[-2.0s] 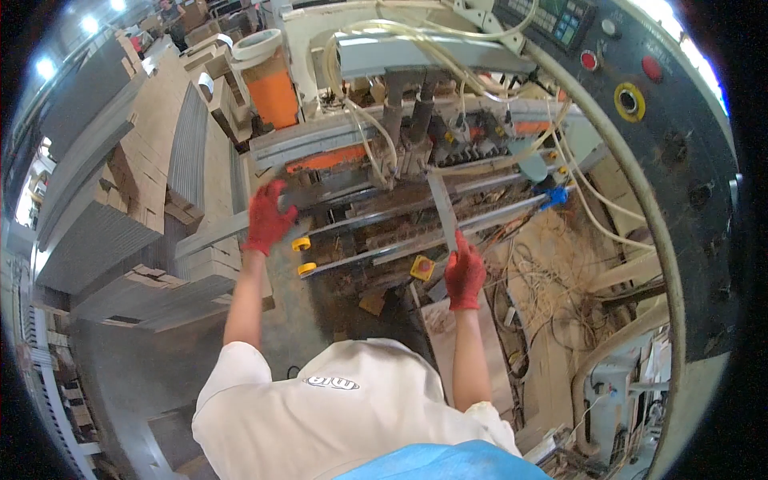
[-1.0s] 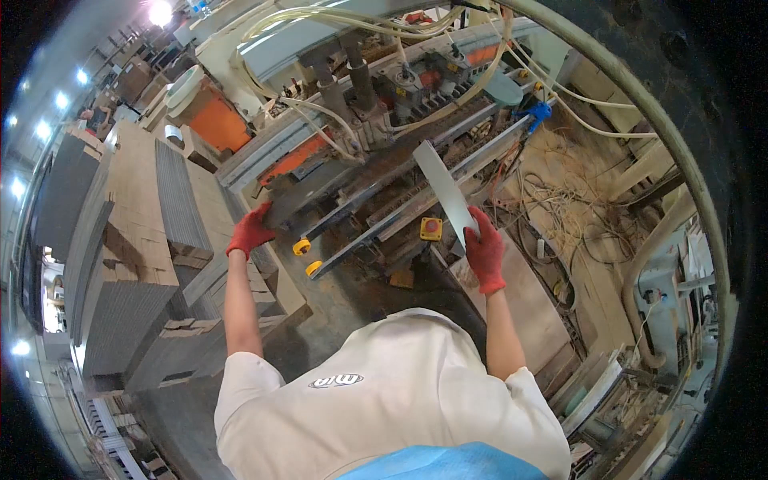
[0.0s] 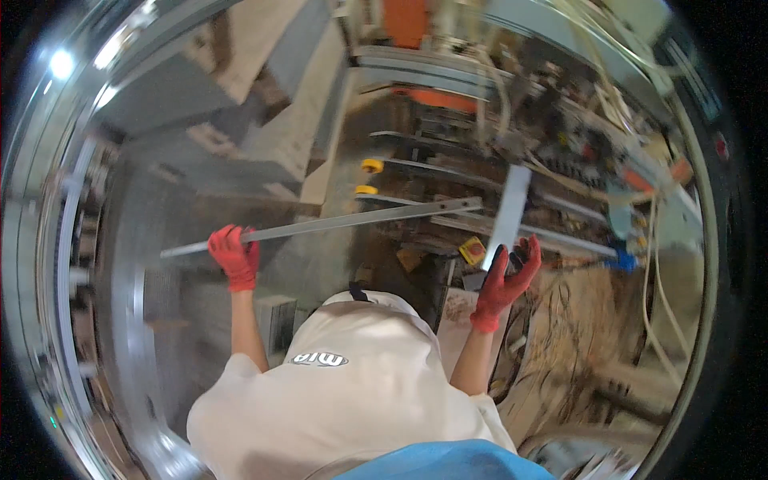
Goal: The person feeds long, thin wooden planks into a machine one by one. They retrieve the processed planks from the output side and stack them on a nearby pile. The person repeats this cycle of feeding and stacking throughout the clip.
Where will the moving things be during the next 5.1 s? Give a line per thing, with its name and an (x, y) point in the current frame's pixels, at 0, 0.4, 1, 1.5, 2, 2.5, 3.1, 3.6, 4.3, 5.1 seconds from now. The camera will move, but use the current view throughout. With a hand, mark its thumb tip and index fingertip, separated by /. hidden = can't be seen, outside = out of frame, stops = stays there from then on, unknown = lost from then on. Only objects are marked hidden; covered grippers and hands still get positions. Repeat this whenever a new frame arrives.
long gray wooden plank: (294, 228) (266, 296) (262, 334) (249, 386) (263, 447) (245, 464) (227, 443) hidden hidden hidden
short light gray board: (508, 216) (520, 186) (520, 186) (520, 186) (520, 186) (520, 186) (520, 186) (520, 186) (509, 205) (528, 206)
left hand: (250, 231)/(240, 228) (265, 300)/(258, 293) (254, 349)/(243, 347) (248, 405)/(239, 400) (287, 464)/(274, 471) (258, 466)/(253, 475) (266, 439)/(260, 446) (308, 405)/(305, 405) (332, 315)/(330, 306) (290, 145)/(278, 126)
right hand: (502, 249)/(532, 238) (443, 198)/(454, 177) (382, 205)/(371, 191) (263, 307)/(257, 283) (239, 347)/(239, 342) (282, 348)/(282, 346) (344, 354)/(342, 350) (408, 376)/(418, 371) (486, 247)/(508, 230) (518, 241)/(541, 227)

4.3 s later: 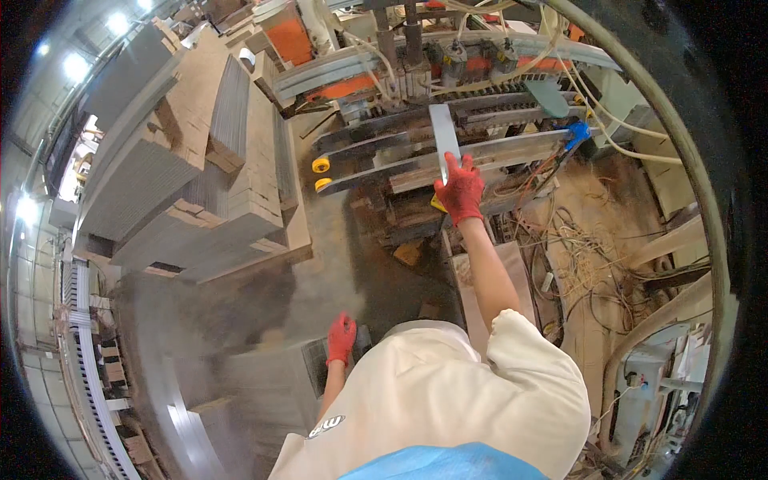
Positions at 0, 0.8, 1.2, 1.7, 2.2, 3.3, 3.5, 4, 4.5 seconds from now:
long gray wooden plank: hidden hidden (116, 147) (126, 134) (141, 119) (220, 142) (300, 175) (302, 165) (298, 140)
short light gray board: (445, 142) (464, 136) (460, 132) (448, 136) stops
left hand: (353, 323)/(348, 317) (247, 178)/(232, 167) (163, 104)/(150, 111) (186, 87)/(181, 71) (206, 101)/(215, 90) (247, 194)/(233, 185) (270, 217)/(257, 201) (295, 182)/(286, 167) (295, 150)/(288, 142)
right hand: (443, 181)/(450, 155) (471, 166)/(483, 143) (466, 150)/(478, 125) (455, 170)/(479, 150) (344, 124)/(340, 123) (256, 141)/(266, 92) (328, 130)/(340, 120) (415, 152)/(430, 145) (450, 177)/(471, 163)

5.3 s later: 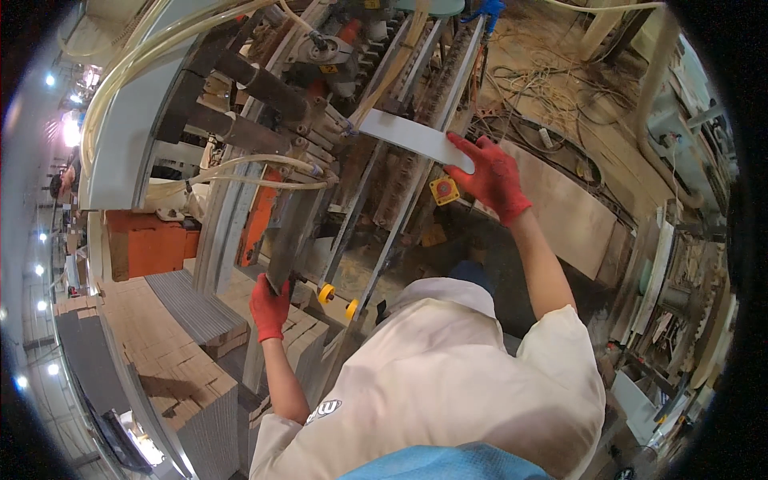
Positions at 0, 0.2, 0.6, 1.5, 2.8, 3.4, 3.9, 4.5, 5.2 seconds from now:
right hand: (452, 170)/(452, 135) (448, 164)/(446, 131) (444, 158)/(441, 125) (444, 145)/(439, 109) (456, 136)/(430, 112) (454, 138)/(430, 114) (452, 142)/(429, 110) (456, 138)/(422, 105) (456, 139)/(423, 107)

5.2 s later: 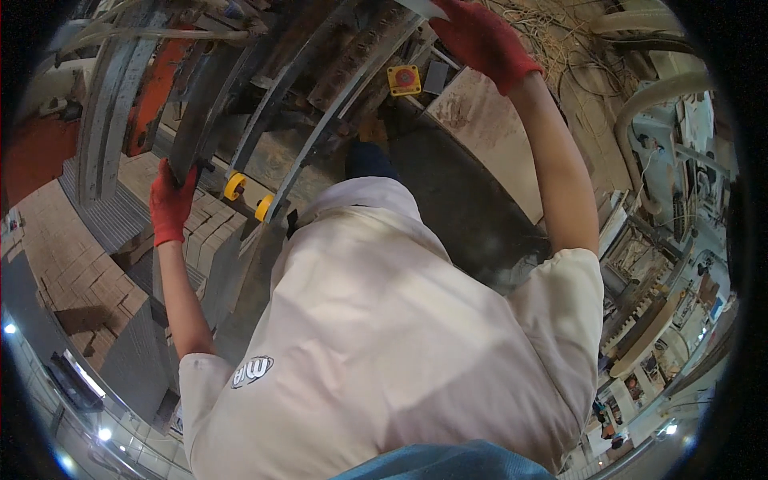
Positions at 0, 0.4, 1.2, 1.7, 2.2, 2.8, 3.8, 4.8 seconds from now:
short light gray board: (420, 6) (425, 8) (425, 6) (427, 9) (426, 8) (422, 7) outside outside
left hand: (192, 167)/(177, 161) (190, 164)/(177, 157) (194, 163)/(180, 156) (194, 163)/(180, 158) (193, 163)/(180, 157) (193, 161)/(179, 155) (203, 168)/(182, 163) (209, 161)/(184, 161)

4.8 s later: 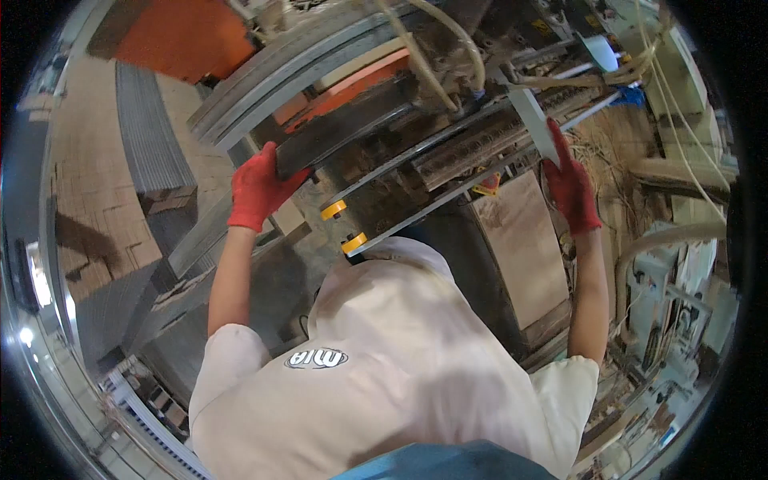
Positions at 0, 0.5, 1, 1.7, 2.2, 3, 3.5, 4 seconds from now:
long gray wooden plank: (286, 158) (276, 155) (266, 152) (243, 167) (242, 164) (235, 183) (243, 168) (243, 169)
short light gray board: (536, 125) (521, 108) (522, 109) (514, 109) (524, 116) (526, 113) (559, 133) (528, 116)
left hand: (305, 170)/(280, 156) (286, 169)/(267, 152) (273, 172)/(260, 153) (247, 189)/(232, 157) (241, 188)/(230, 153) (243, 198)/(225, 164) (249, 189)/(229, 155) (246, 188)/(227, 155)
right hand: (549, 160)/(549, 118) (537, 160)/(540, 122) (536, 164)/(540, 120) (534, 174)/(535, 126) (546, 170)/(540, 124) (548, 168)/(541, 125) (577, 207)/(578, 160) (554, 179)/(548, 137)

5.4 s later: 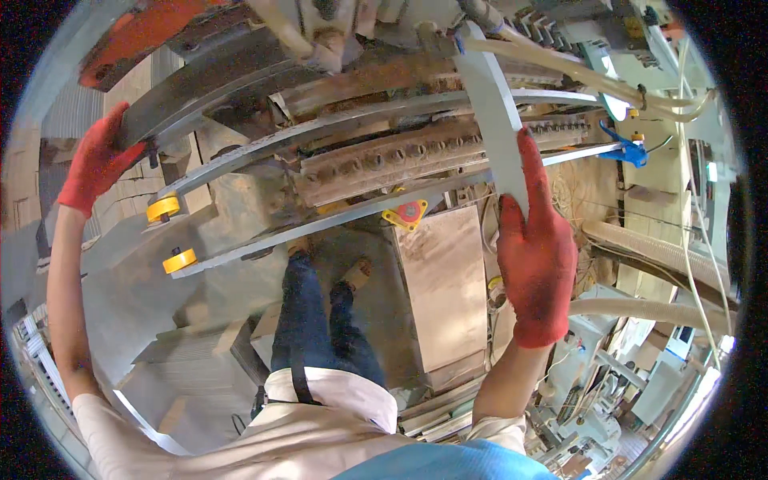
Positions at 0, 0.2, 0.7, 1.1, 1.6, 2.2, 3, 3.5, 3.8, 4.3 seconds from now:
long gray wooden plank: (138, 122) (143, 117) (160, 106) (173, 101) (176, 109) (175, 108) (173, 94) (166, 102) (168, 100) hidden
short light gray board: (497, 120) (500, 123) (510, 132) (513, 129) (528, 161) (527, 172) (486, 288) (507, 133) (494, 117) (503, 124)
left hand: (135, 146)/(127, 103) (143, 140)/(131, 99) (164, 124)/(149, 86) (170, 126)/(154, 88) (174, 137)/(150, 103) (172, 140)/(156, 98) (187, 121)/(176, 98) (194, 116)/(176, 97) (181, 117)/(168, 80) (178, 129)/(146, 112)
right hand: (513, 205)/(527, 137) (508, 199)/(531, 135) (518, 193)/(540, 132) (521, 198)/(541, 138) (527, 214)/(553, 154) (529, 215)/(554, 153) (467, 369)/(519, 283) (511, 214)/(535, 154) (501, 183)/(520, 126) (511, 194)/(533, 132)

